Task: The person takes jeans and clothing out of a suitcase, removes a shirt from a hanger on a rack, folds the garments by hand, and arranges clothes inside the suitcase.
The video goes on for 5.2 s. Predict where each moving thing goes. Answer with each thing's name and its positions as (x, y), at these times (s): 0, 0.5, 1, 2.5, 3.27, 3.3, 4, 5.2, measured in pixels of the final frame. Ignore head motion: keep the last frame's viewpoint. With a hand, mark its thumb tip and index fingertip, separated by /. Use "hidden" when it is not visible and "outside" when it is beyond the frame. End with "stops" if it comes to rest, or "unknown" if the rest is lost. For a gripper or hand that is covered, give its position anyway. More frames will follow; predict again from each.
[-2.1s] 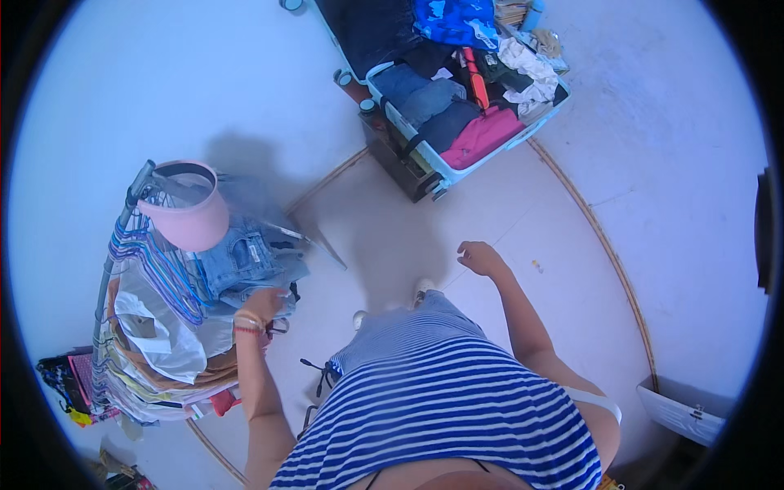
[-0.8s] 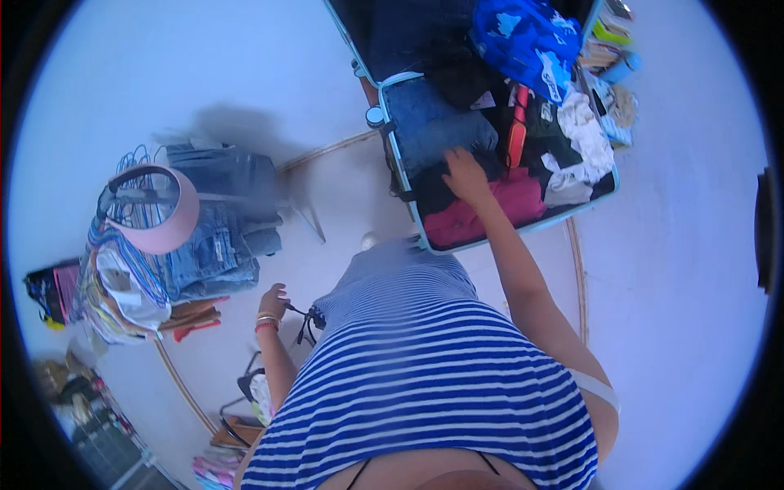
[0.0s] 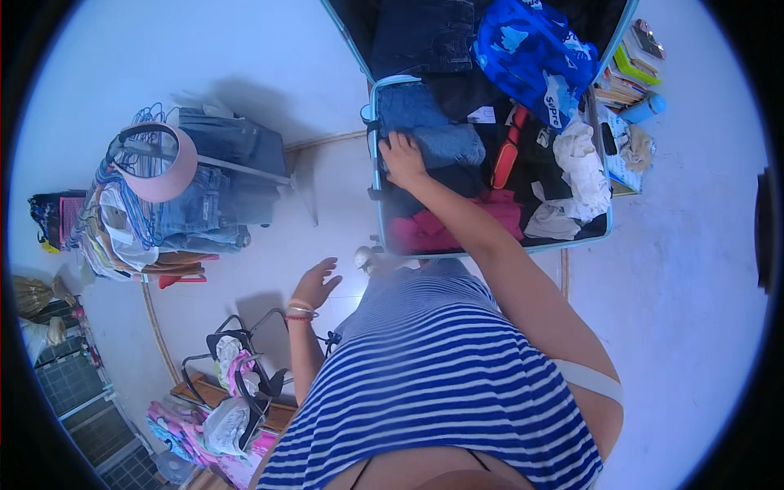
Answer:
light blue jeans: (443, 145) (443, 145) (422, 132) (299, 240) (260, 350) (258, 352) (222, 331) (238, 275)
left hand: (339, 277)/(333, 259) (403, 252)/(397, 220) (412, 254)/(396, 219) (312, 315)/(313, 301) (310, 388)/(307, 379) (310, 389)/(306, 380) (245, 393)/(239, 389) (233, 324)/(222, 303)
right hand: (391, 167)/(385, 145) (388, 158)/(385, 152) (450, 125)/(451, 115) (417, 142)/(375, 148) (319, 254)/(304, 245) (315, 253)/(299, 243) (208, 278)/(205, 275) (280, 227)/(275, 208)

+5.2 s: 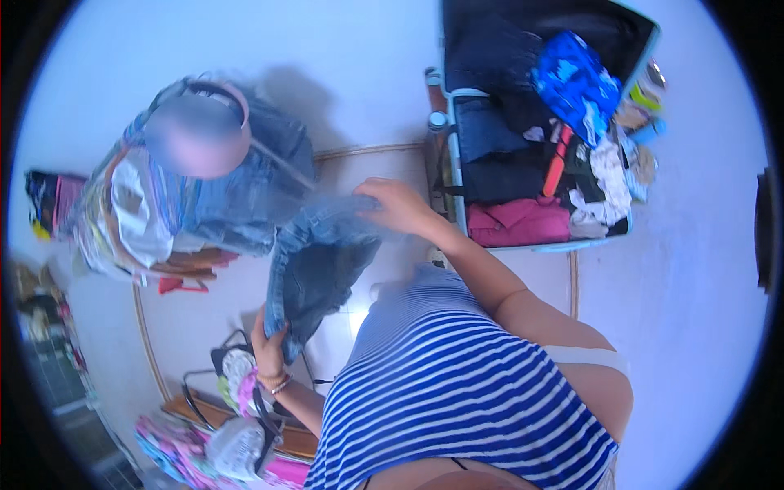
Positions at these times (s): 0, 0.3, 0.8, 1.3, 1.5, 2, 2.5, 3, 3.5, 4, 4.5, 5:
light blue jeans: (316, 263) (381, 305) (482, 312) (503, 297) (509, 299) (522, 300) (509, 302) (511, 311) (512, 319) (437, 318) (438, 306) (445, 300)
white T-shirt with green print: (612, 194) (612, 194) (612, 194) (612, 194) (617, 200) (643, 214) (601, 159) (636, 145) (628, 212) (538, 228) (523, 234) (532, 229)
small off-white garment: (588, 218) (588, 218) (588, 218) (581, 235) (565, 234) (575, 211) (567, 197) (555, 180) (539, 159) (514, 170) stops
cream garment: (606, 159) (606, 159) (606, 159) (606, 159) (606, 159) (606, 159) (606, 159) (606, 159) (606, 159) (606, 159) (569, 183) (535, 253)
dark green garment: (582, 175) (582, 175) (582, 175) (582, 175) (582, 175) (582, 175) (582, 175) (582, 175) (582, 175) (582, 175) (582, 175) (573, 212)
left hand: (285, 327)/(269, 303) (249, 409)/(230, 373) (424, 362)/(489, 322) (457, 346)/(507, 309) (468, 344)/(513, 311) (482, 341)/(528, 313) (483, 348)/(533, 307) unknown
right hand: (363, 215)/(358, 195) (469, 253)/(435, 229) (528, 223)/(485, 220) (579, 215)/(580, 218) (588, 215)/(587, 219) (625, 228)/(621, 211) (617, 155)/(608, 143) (667, 161)/(651, 127) (553, 195)/(537, 159) (484, 231)/(472, 199) (566, 175)/(583, 174) (525, 234)/(526, 227)

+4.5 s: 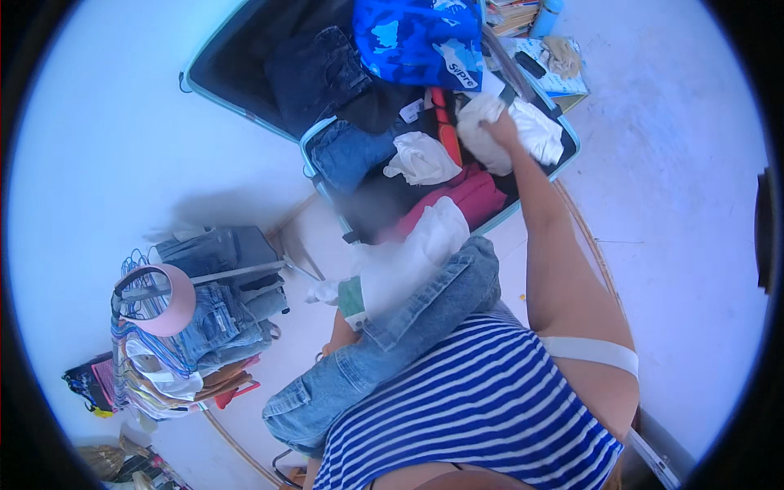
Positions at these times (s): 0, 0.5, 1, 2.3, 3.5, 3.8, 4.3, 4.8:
light blue jeans: (392, 343) (390, 339) (390, 349) (336, 387) (267, 413) (258, 415) (239, 431) (230, 445)
white T-shirt with green print: (402, 263) (409, 253) (404, 262) (238, 433) (214, 456) (208, 454) (195, 461) (185, 467)
white camisole: (539, 132) (539, 132) (507, 119) hidden (177, 435) (180, 431) (170, 447) (156, 451)
cream garment: (484, 130) (483, 227) (490, 216) (490, 216) hidden hidden hidden hidden
dark green garment: (461, 113) (489, 169) (491, 170) (491, 170) hidden hidden hidden hidden
left hand: (383, 320)/(376, 294) (381, 307)/(374, 283) (372, 308)/(364, 285) (298, 357)/(294, 351) (236, 396)/(233, 411) (229, 403)/(225, 409) (216, 414)/(206, 416) (206, 421)/(198, 419)
right hand: (478, 122)/(498, 107) (456, 219)/(455, 210) (508, 146)/(524, 131) unknown

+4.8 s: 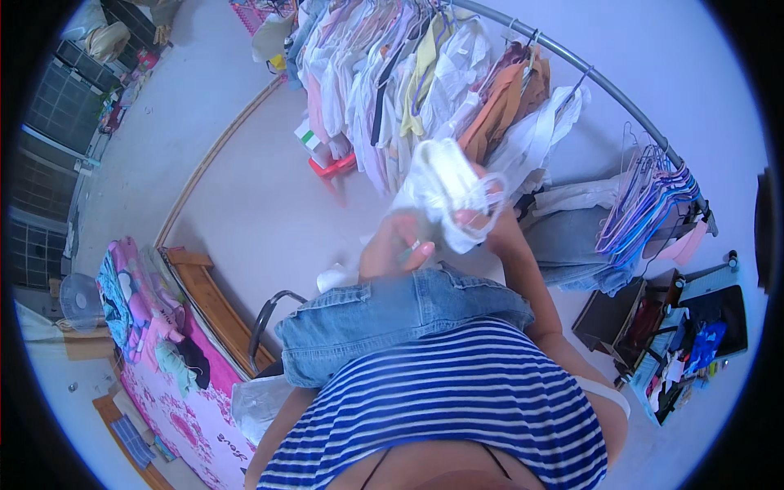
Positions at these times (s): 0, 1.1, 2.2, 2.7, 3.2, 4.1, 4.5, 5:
light blue jeans: (398, 316) (433, 312) (386, 308) (373, 302) (378, 306) (414, 353) (426, 359) (410, 389)
white T-shirt with green print: (333, 281) (383, 264) (333, 263) (316, 273) (322, 278) (350, 325) (371, 342) (423, 320)
white camisole: (447, 190) (469, 230) (429, 231) (405, 222) (403, 224) (454, 289) (445, 295) (504, 352)
pale yellow top: (420, 76) (420, 76) (423, 80) (439, 89) (422, 89) (473, 237) (510, 280) (459, 262)
pale pink clothes hanger: hidden hidden (436, 14) (436, 14) (434, 21) (458, 268) (485, 295) (562, 348)
left hand: (424, 246)/(412, 217) (453, 229)/(438, 201) (423, 256)/(403, 220) (404, 252)/(383, 224) (403, 255)/(388, 225) (438, 286)/(422, 251) (428, 306)/(413, 281) (487, 365)/(490, 328)
right hand: (456, 217)/(458, 166) (523, 246)/(511, 211) (422, 73)/(429, 63) (430, 83)/(446, 75) (411, 61)/(419, 60) (518, 260)/(513, 253) (554, 291)/(556, 290) (470, 253)/(461, 241)

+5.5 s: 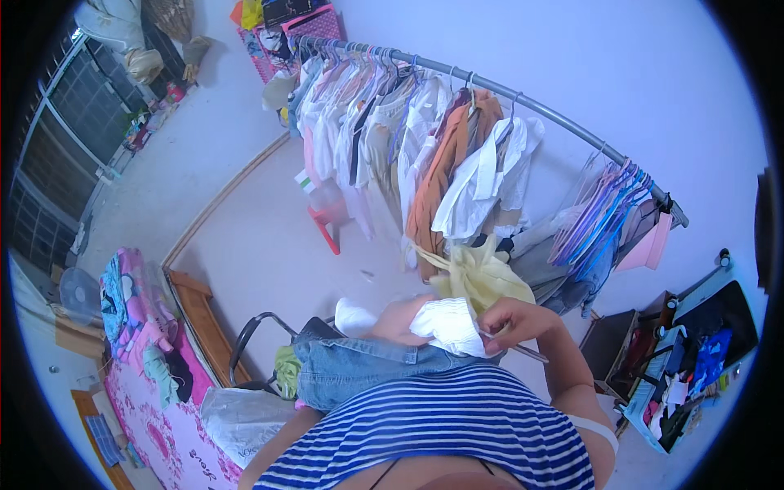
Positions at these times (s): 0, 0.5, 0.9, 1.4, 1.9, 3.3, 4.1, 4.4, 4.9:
light blue jeans: (368, 367) (395, 337) (392, 340) (395, 357) (377, 383) (321, 376) stops
white T-shirt with green print: (355, 317) (347, 295) (344, 300) (362, 314) (333, 349) (287, 399) stops
white camisole: (448, 325) (420, 261) (402, 243) (438, 258) (443, 244) (424, 293) (407, 297) (414, 318) (383, 300)
pale yellow top: (484, 276) (514, 299) (503, 289) (478, 305) (485, 290) (462, 332) (454, 328) (457, 322) (459, 303)
pale pink clothes hanger: (512, 343) (576, 195) (563, 173) (434, 197) hidden (398, 232) (397, 242) (412, 265) (446, 275)
left hand: (436, 340)/(441, 299) (401, 268)/(390, 245) (406, 264)/(380, 240) (443, 301)/(433, 253) (398, 329)/(404, 308) (425, 312)/(406, 281) (416, 300)/(416, 275) (424, 286)/(416, 260) (347, 271)/(345, 268)
right hand: (490, 350)/(492, 350) (560, 271)/(560, 259) (550, 257)/(545, 245) (454, 248)/(454, 248) (499, 230)/(488, 227) (435, 301)/(431, 282) (421, 285)/(423, 275) (424, 290)/(422, 279) (488, 240)/(480, 232)

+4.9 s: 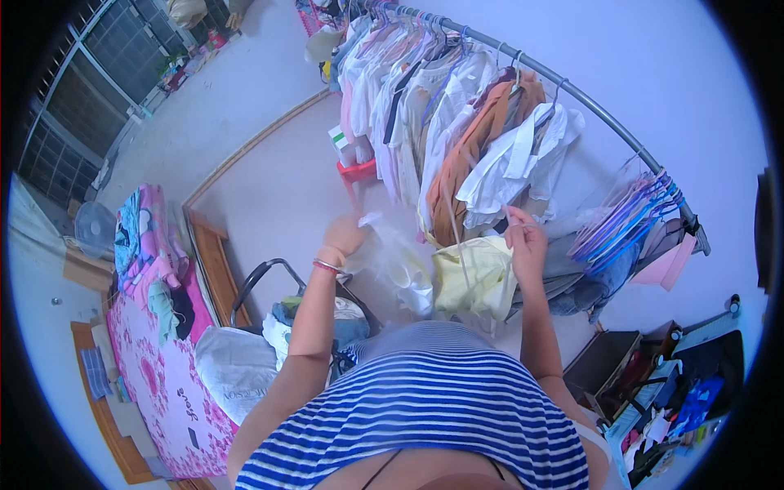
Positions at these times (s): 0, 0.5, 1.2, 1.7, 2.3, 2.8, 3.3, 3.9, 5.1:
white camisole: (398, 263) (389, 234) (397, 218) (412, 242) (415, 194) (411, 207) (408, 218) (400, 223) (417, 180)
pale yellow top: (473, 278) (485, 290) (468, 290) (461, 280) (432, 247) (432, 258) (430, 246) (414, 275) (412, 280)
pale pink clothes hanger: (466, 245) (465, 236) (471, 241) (440, 211) (435, 198) (434, 183) (431, 188) (394, 212) (391, 196)
left hand: (368, 228)/(366, 225) (358, 192)/(374, 186) (365, 189)/(365, 191) (417, 192)/(398, 196) (410, 266)/(403, 255) (378, 273)/(371, 256) (376, 293)/(370, 278) (368, 245)/(357, 236) (387, 241)/(379, 218)
right hand: (513, 220)/(506, 211) (486, 244)/(473, 228) (483, 249)/(477, 237) (443, 213)/(443, 214) (432, 191)/(430, 177) (434, 178)/(437, 172) (431, 177)/(432, 173) (388, 205)/(396, 206) (389, 243)/(376, 228)

